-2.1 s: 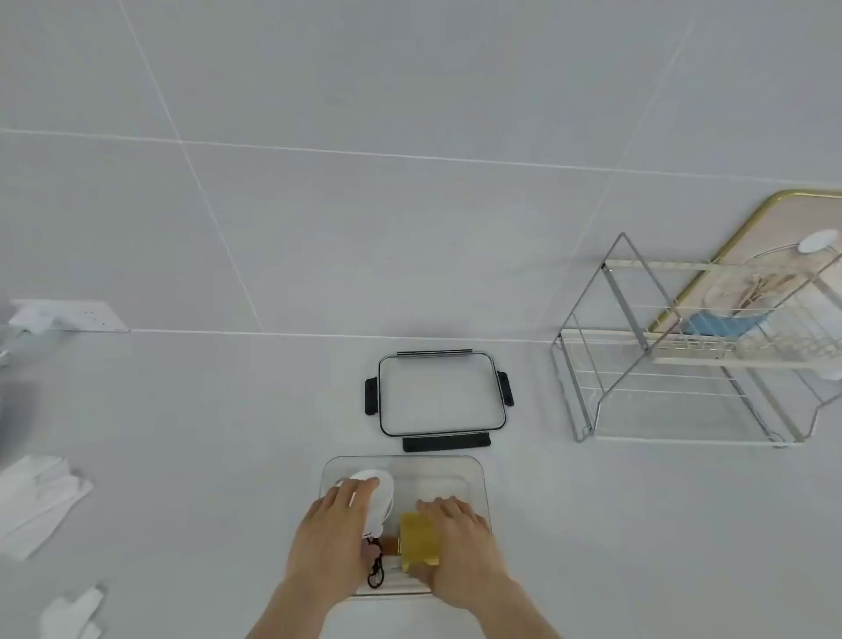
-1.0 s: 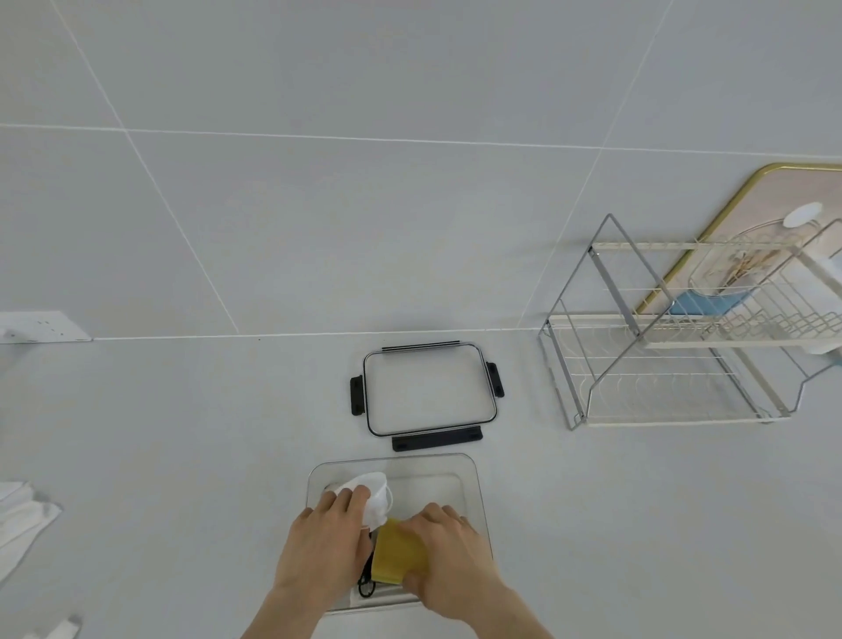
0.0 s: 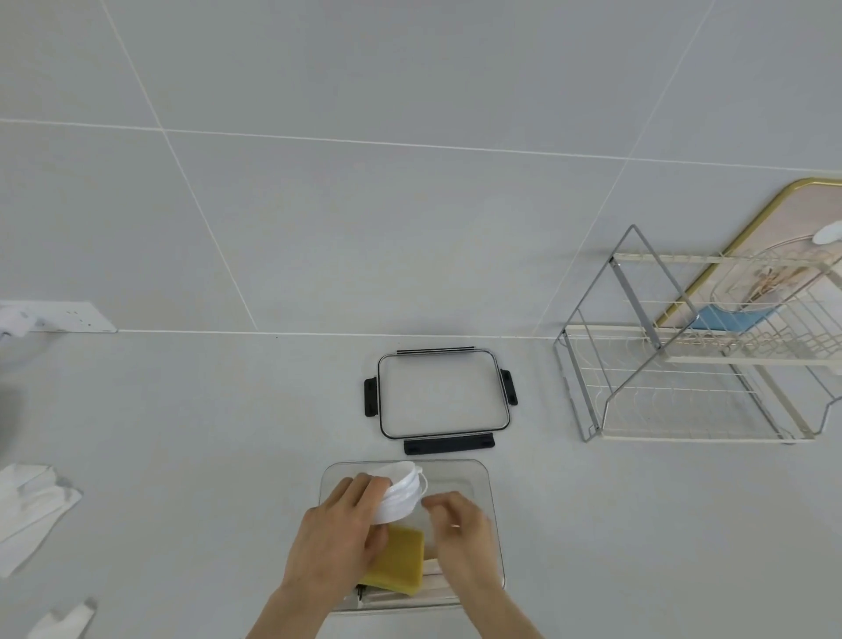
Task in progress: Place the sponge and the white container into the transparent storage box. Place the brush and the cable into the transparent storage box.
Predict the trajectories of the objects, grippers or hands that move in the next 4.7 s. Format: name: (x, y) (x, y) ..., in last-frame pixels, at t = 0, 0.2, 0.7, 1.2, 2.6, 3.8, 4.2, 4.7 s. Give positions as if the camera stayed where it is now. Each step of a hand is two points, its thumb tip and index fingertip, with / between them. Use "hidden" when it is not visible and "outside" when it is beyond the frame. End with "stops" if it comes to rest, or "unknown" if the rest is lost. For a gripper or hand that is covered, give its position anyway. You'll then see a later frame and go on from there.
yellow sponge: (393, 560) (393, 560) (393, 560) (393, 560) (393, 560) (377, 555) (376, 529) (364, 486)
small round white container: (399, 491) (426, 489) (442, 484) (451, 503) stops
coiled white cable: hidden hidden (351, 563) (351, 563) (351, 563) (351, 563) (351, 563) (345, 523)
left hand: (375, 549)/(385, 508) (403, 536)/(418, 506) (427, 478)/(406, 434) (439, 502)/(425, 488) (385, 486)/(388, 471) (319, 509)/(346, 481) (325, 518)/(350, 492) (375, 555)/(366, 513)
right hand: (435, 514)/(419, 510) (429, 469)/(431, 475) (456, 496)/(464, 452) (489, 482)/(495, 460) (461, 492)/(456, 469) (384, 573)/(376, 506) (381, 558)/(378, 498) (373, 513)/(371, 459)

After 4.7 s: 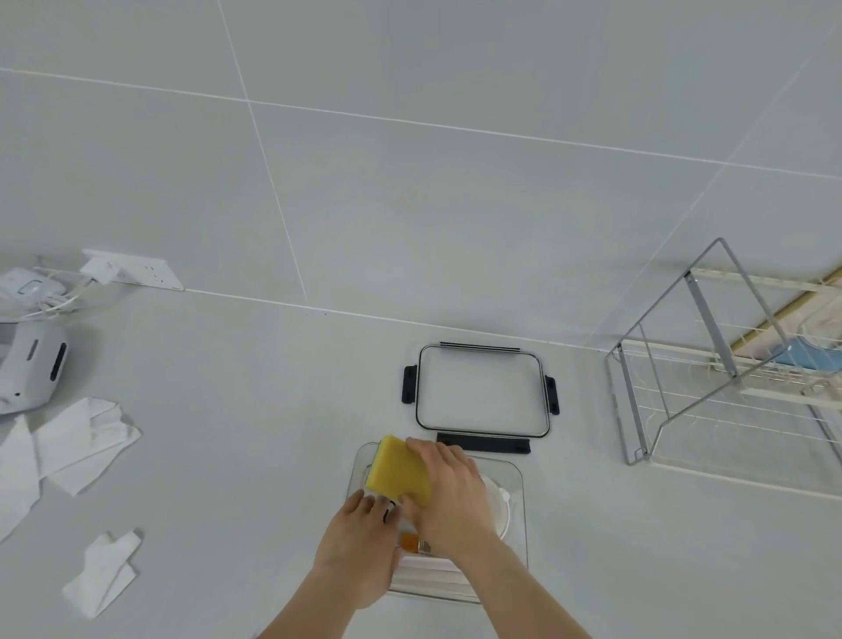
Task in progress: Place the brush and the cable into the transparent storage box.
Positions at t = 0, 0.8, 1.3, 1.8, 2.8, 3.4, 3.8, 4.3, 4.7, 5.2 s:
small round white container: (492, 509) (492, 509) (492, 509) (492, 509) (492, 509) (492, 509) (492, 509) (486, 501) (482, 493) (475, 505)
coiled black cable: (384, 549) (384, 549) (384, 549) (384, 549) (413, 520) (411, 566) (409, 560) (392, 559) stops
coiled white cable: (378, 503) (375, 539) (375, 539) (375, 539) hidden hidden (405, 547) (402, 545) (399, 543) (360, 529)
wooden-handled brush: (421, 544) (421, 544) (421, 544) (421, 544) (421, 544) (421, 544) (421, 544) (421, 544) (421, 544) (447, 551)
left hand: (401, 539)/(395, 497) (349, 533)/(364, 498) (345, 515)/(362, 496) (361, 507)/(391, 494) (399, 545)/(394, 505) (372, 547)/(403, 510) (374, 540)/(401, 513) (397, 540)/(418, 539) (371, 536)/(399, 514) (435, 555)/(438, 543)
right hand: (404, 498)/(408, 444) (414, 511)/(394, 494) (417, 532)/(396, 513) (425, 543)/(399, 523) (440, 542)/(425, 534) (450, 547)/(437, 534) (447, 534)/(432, 526) (439, 506)/(428, 481) (459, 504)/(443, 499) (458, 555)/(443, 542)

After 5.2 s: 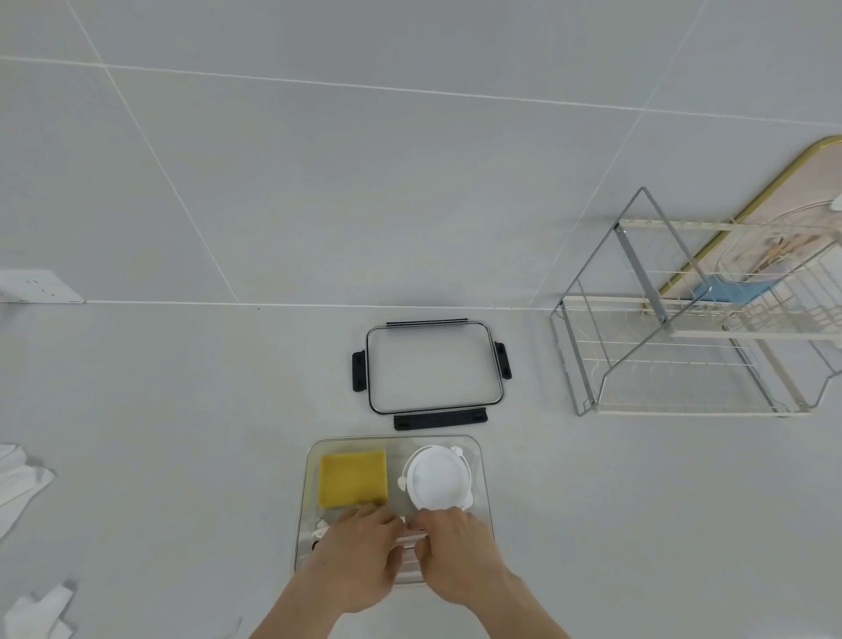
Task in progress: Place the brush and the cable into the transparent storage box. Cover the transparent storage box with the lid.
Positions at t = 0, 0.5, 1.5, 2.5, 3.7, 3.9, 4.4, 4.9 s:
coiled white cable: (321, 531) (330, 533) (345, 536) stops
clear lid with black clips: (433, 369) (433, 369) (433, 369) (434, 368) (405, 391) (400, 443) (396, 507) (399, 510)
left hand: (400, 542)/(404, 527) (383, 528)/(402, 522) (299, 431)/(322, 417) (362, 374)/(347, 368) (295, 396)/(310, 390) (289, 448)/(294, 442) (286, 509)/(306, 498) (295, 512)/(291, 503)
right hand: (423, 537)/(409, 526) (435, 532)/(417, 527) (468, 445)/(453, 441) (507, 368)/(516, 354) (529, 386)/(510, 395) (500, 435)/(509, 420) (498, 486)/(510, 467) (498, 475)/(501, 457)

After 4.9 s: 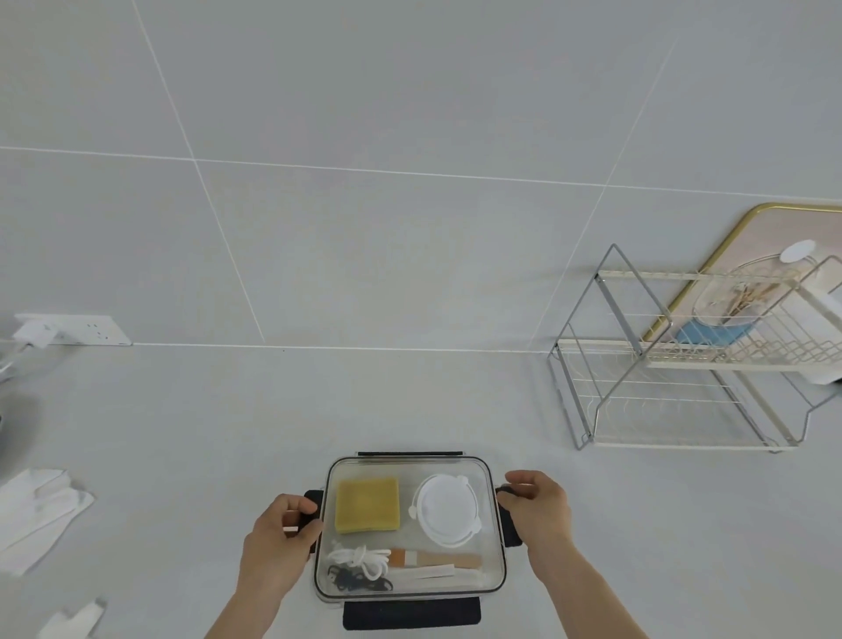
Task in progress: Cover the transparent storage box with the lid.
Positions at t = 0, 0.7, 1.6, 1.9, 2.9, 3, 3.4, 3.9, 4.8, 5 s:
clear lid with black clips: (410, 527) (412, 526) (413, 529) (412, 528) (408, 531) (410, 529) (407, 533) (408, 532) (407, 508) (405, 507)
left hand: (316, 527)/(313, 518) (315, 533)/(314, 515) (344, 519)/(318, 495) (370, 427)/(363, 443) (353, 439)/(337, 429) (334, 461)/(315, 462) (318, 506)/(314, 500) (318, 506)/(293, 504) (357, 497)/(334, 458) (419, 578)/(416, 488)
right hand: (501, 497)/(504, 479) (505, 503)/(501, 491) (488, 517)/(498, 502) (489, 520)/(501, 507) (486, 516)/(496, 505) (488, 521)/(496, 508) (486, 524)/(496, 508) (485, 522)/(514, 508) (479, 489)/(500, 460) (427, 481)/(437, 424)

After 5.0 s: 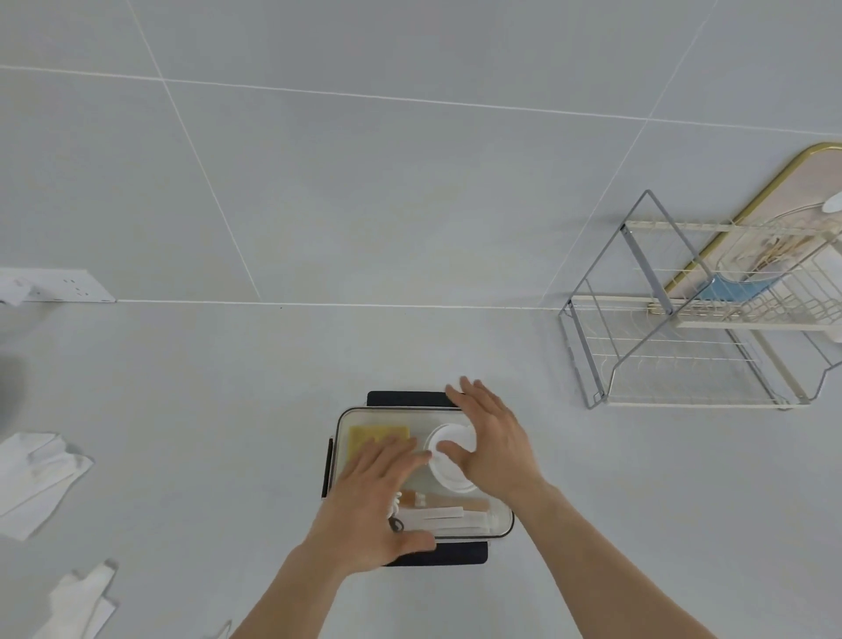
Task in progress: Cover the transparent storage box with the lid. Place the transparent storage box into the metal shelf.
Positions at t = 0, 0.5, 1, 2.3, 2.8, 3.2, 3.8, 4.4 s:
yellow sponge: (376, 445) (376, 445) (376, 445) (427, 427) (677, 429) (791, 375) (735, 324) (721, 319)
small round white container: (451, 456) (451, 456) (451, 456) (507, 439) (718, 443) (803, 386) (744, 335) (732, 333)
coiled black cable: (395, 524) (395, 524) (395, 524) (424, 505) (731, 506) outside (810, 363) hidden
coiled white cable: hidden hidden hidden (423, 481) (662, 483) (769, 423) (722, 365) (707, 358)
wooden-handled brush: (442, 501) (442, 501) (442, 501) (491, 487) (722, 493) (823, 429) (763, 369) (748, 361)
clear lid with black clips: (421, 472) (420, 470) (420, 469) (466, 459) (682, 463) (768, 403) (720, 345) (706, 341)
transparent storage box: (421, 478) (421, 478) (421, 478) (468, 467) (722, 470) (828, 405) (768, 342) (752, 337)
left hand: (437, 542)/(431, 453) (428, 553)/(430, 461) (427, 554)/(431, 459) (411, 451)/(395, 450) (636, 454)/(596, 445) (720, 418)/(671, 408) (678, 365)/(650, 345) (675, 364)/(645, 330)
right hand: (441, 444)/(450, 386) (421, 439)/(426, 393) (427, 434)/(432, 390) (532, 470)/(552, 439) (753, 476)/(765, 449) (837, 409)/(840, 386) (770, 349)/(774, 337) (750, 348)/(753, 336)

